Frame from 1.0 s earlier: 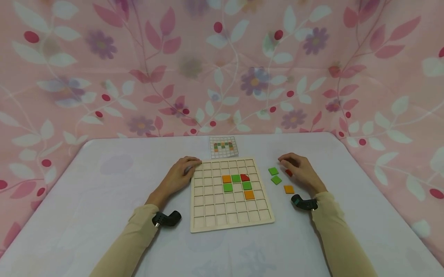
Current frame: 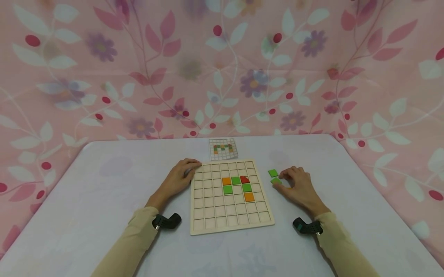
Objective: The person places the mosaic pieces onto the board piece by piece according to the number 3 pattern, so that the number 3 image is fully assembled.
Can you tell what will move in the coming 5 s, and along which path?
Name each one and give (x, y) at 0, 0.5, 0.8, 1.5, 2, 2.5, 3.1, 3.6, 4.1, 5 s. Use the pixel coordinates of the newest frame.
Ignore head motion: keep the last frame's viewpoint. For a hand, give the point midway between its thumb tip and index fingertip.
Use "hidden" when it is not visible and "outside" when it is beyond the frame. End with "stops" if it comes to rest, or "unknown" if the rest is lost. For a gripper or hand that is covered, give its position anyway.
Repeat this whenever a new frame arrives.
green square tile: (275, 182) (275, 181) (275, 178) (267, 176) (255, 175) (248, 175) (241, 173) (232, 175) (223, 178) (218, 181)
right hand: (276, 182) (276, 184) (276, 181) (267, 179) (255, 178) (248, 177) (242, 178) (232, 179) (222, 181) (216, 184)

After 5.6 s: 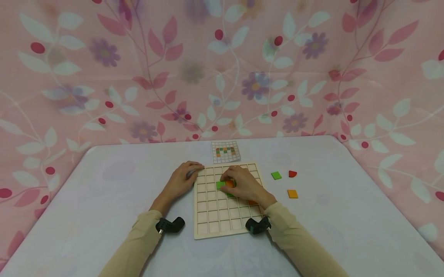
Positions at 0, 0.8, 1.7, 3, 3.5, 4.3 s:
right hand: (219, 187) (218, 186) (219, 187) (234, 179) (252, 174) (281, 167)

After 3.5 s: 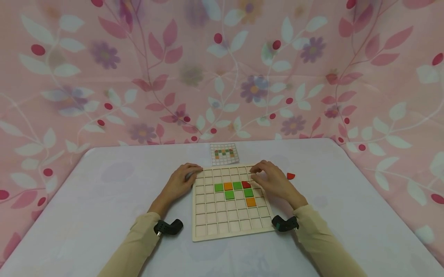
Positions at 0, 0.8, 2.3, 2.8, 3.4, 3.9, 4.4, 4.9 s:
right hand: (250, 176) (279, 169) (289, 176) (289, 181) (284, 179) (285, 180) (284, 178) (281, 176)

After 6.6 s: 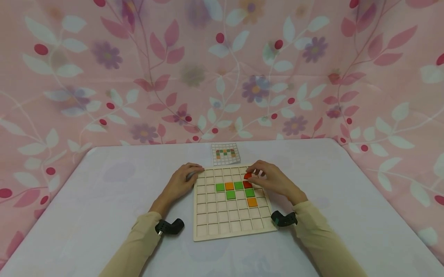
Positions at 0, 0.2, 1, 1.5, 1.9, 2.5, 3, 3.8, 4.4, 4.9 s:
red quarter-circle tile: (248, 175) (242, 177) (227, 180) (219, 182) (214, 184) (210, 187) stops
right hand: (246, 178) (241, 179) (225, 182) (218, 184) (212, 185) (207, 188) (208, 189) unknown

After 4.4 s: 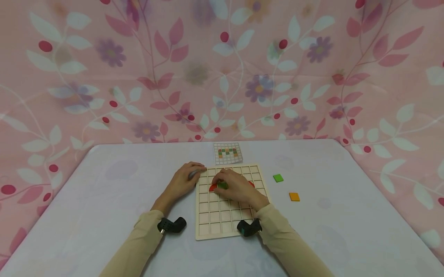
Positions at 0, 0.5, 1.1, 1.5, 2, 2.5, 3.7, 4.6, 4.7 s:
green square tile: (278, 178) (278, 178) (278, 178) (278, 178) (278, 178) (278, 178) (278, 177) (264, 178) (262, 178)
right hand: (212, 189) (221, 185) (241, 178) (253, 175) (268, 174) (275, 178) (275, 179) (261, 180) (259, 181)

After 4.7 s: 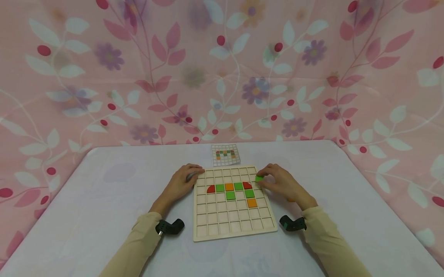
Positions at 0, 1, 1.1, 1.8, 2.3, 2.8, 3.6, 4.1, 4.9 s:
green square tile: (259, 178) (241, 186) (239, 187) (224, 190) (215, 194) (211, 197) stops
right hand: (256, 182) (238, 189) (237, 189) (220, 193) (210, 198) (207, 199) stops

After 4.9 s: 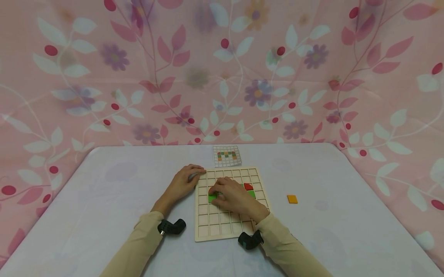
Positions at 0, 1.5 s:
right hand: (208, 200) (243, 192)

